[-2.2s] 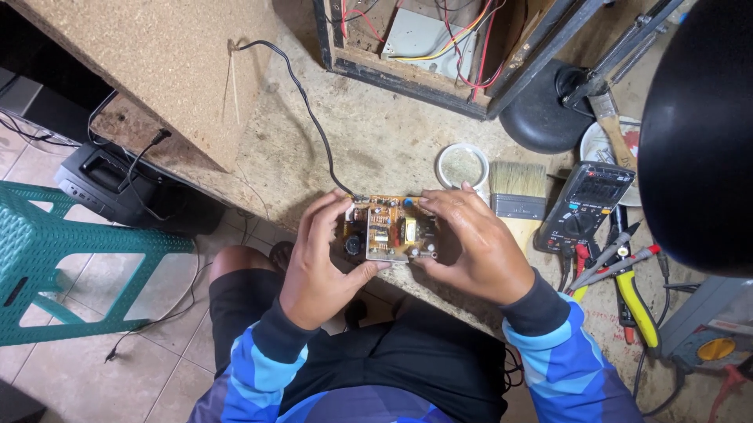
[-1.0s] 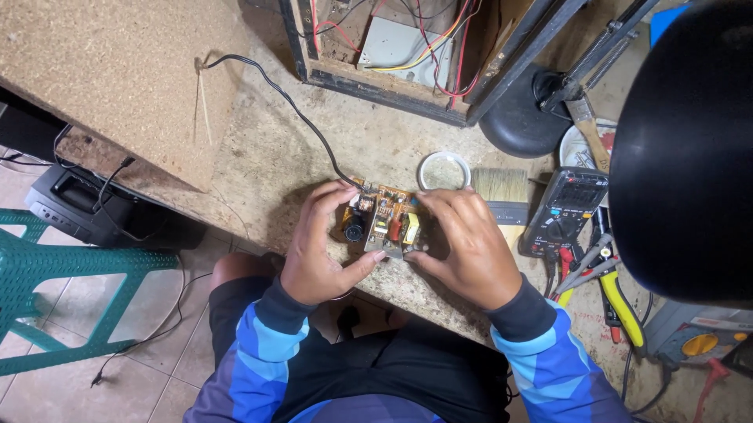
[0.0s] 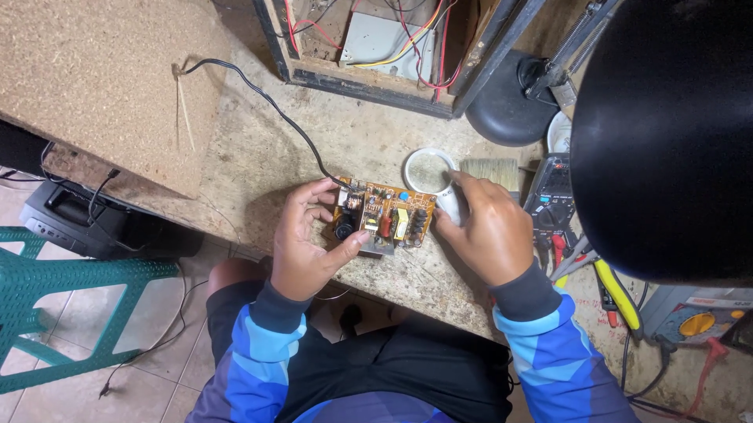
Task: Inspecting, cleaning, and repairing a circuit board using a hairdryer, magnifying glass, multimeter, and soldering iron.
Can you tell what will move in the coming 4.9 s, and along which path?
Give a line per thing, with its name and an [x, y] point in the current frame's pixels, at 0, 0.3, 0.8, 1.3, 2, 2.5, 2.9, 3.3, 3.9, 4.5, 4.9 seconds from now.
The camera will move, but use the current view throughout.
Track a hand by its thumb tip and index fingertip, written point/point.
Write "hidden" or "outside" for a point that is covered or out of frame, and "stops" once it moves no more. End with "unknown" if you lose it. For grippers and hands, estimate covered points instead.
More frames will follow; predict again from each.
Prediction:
circuit board: [384, 216] [378, 206] [368, 194] [366, 190] [366, 183] [365, 192] stops
white magnifying glass: [441, 188] [460, 175] [469, 174] [428, 214] [420, 221] [414, 228] [411, 228] [407, 231] [407, 232] stops
left hand: [366, 236]/[331, 185] [359, 211]/[317, 174] [356, 199]/[312, 173] [356, 197]/[317, 173] [358, 198]/[318, 174] [360, 202]/[328, 172] [361, 205]/[333, 176] [356, 214]/[329, 188] [353, 218]/[331, 194] [352, 218]/[332, 198] [354, 217]/[332, 200]
right hand: [439, 214]/[452, 175] [459, 197]/[473, 163] [460, 192]/[481, 162] [432, 234]/[432, 198] [423, 238]/[429, 204] [418, 247]/[424, 213] [417, 246]/[423, 213] [413, 247]/[417, 214] stops

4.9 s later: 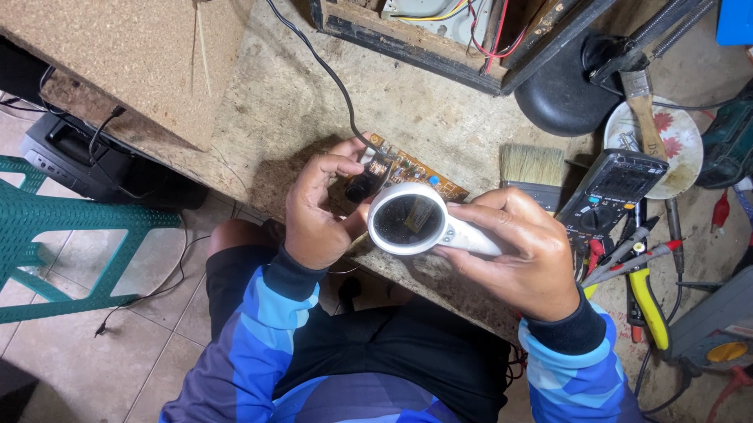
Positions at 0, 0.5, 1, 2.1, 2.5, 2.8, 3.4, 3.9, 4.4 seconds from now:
circuit board: [397, 173] [399, 173] [399, 174] [402, 194] [391, 206] [379, 216] [379, 221] [378, 230] [370, 234]
white magnifying glass: [437, 227] [436, 227] [435, 227] [490, 163] [483, 173] stops
left hand: [382, 198]/[360, 176] [384, 194]/[363, 177] [387, 194]/[363, 180] [370, 202]/[356, 191] [359, 218]/[353, 203] [348, 224]/[338, 214] [353, 227]/[329, 206] [372, 245]/[342, 219] [352, 235]/[331, 227]
right hand: [443, 244]/[452, 208] [443, 244]/[451, 211] [441, 244]/[450, 211] [481, 187]/[518, 158] [453, 217]/[454, 209] [431, 242]/[440, 214] [395, 268]/[421, 181] [404, 276]/[415, 183] [387, 283]/[411, 186]

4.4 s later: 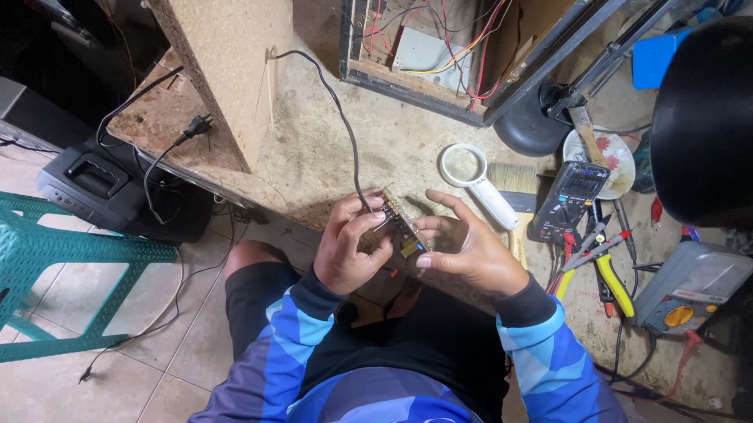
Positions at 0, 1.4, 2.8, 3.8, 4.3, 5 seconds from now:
circuit board: [401, 229] [406, 193] stops
red multimeter probe: [597, 251] [604, 279] [528, 236] [622, 410] outside hidden
black multimeter probe: [586, 242] hidden [393, 231] [365, 228] [534, 265] [423, 303]
left hand: [389, 230]/[381, 218] [358, 242]/[347, 227] [373, 221]/[389, 203] [378, 309]/[387, 286] [552, 395]/[600, 374] [508, 400]/[526, 395]
right hand: [417, 269]/[427, 194] [611, 293]/[593, 264] [522, 267]/[531, 230] unknown

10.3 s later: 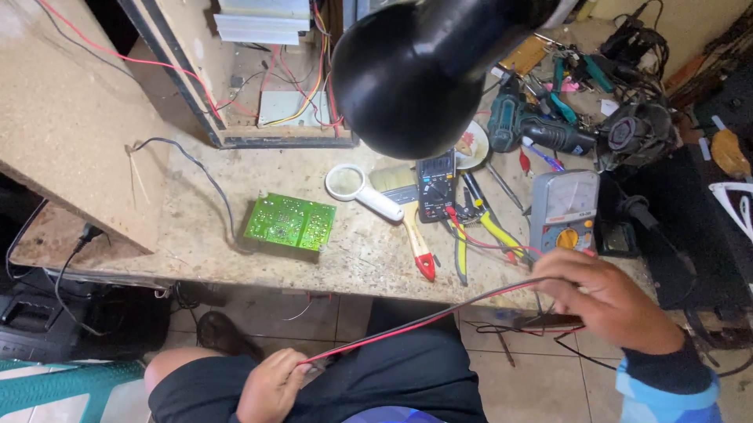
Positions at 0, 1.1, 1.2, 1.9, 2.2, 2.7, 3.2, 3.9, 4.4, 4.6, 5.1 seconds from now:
red multimeter probe: hidden [247, 320] [293, 289] [322, 175] stops
black multimeter probe: hidden [222, 337] [270, 309] [197, 226] [213, 223] stops
left hand: [308, 366]/[307, 370] [254, 331]/[238, 294] [284, 281]/[261, 247] [228, 211]/[230, 207] [239, 211]/[240, 205] stops
right hand: [545, 291]/[530, 292] [271, 280]/[260, 263] [275, 253]/[275, 245] [294, 181]/[293, 180] [298, 183]/[297, 186] [295, 184]/[296, 189] [288, 180]/[289, 189] [290, 180]/[293, 194] [292, 191]/[290, 184] stops

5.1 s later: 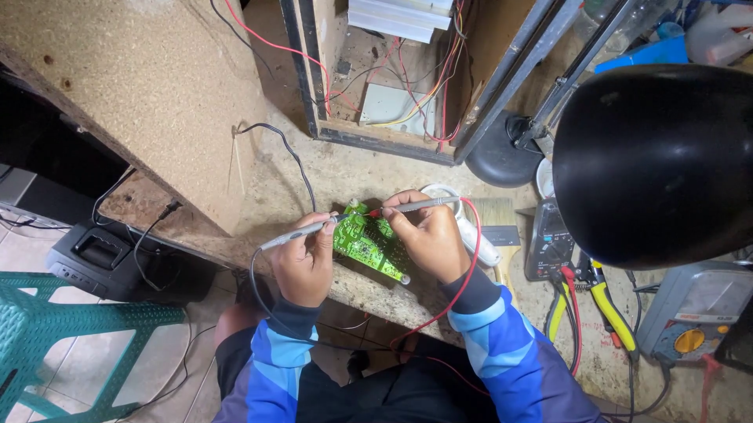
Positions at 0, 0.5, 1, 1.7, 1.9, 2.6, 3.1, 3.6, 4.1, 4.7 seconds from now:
circuit board: [369, 241] [369, 241] [369, 241] [369, 241] [369, 241] [369, 241] [383, 249] [386, 228] [389, 246] [388, 244]
red multimeter probe: [418, 206] [416, 205] [421, 206] [423, 203] [419, 204] [471, 200] [472, 260] [466, 243] [475, 249] [527, 333]
black multimeter probe: [299, 233] [299, 232] [298, 234] [299, 237] [298, 233] [268, 241] [379, 212] [376, 195] [384, 231] [367, 232]
left hand: [328, 224]/[328, 219] [329, 223]/[327, 219] [333, 222]/[331, 219] [331, 224]/[329, 220] [329, 221]/[328, 218] [306, 229]/[314, 231] [360, 268]/[350, 234] [377, 251]/[348, 219] [368, 271]/[352, 236] [364, 268]/[348, 237]
right hand: [388, 213]/[385, 207] [386, 212]/[384, 208] [391, 214]/[388, 209] [389, 211]/[387, 207] [387, 211]/[385, 207] [436, 196]/[430, 183] [457, 261]/[467, 250] [457, 241]/[465, 234] [455, 247]/[468, 240] [505, 320]/[517, 316]

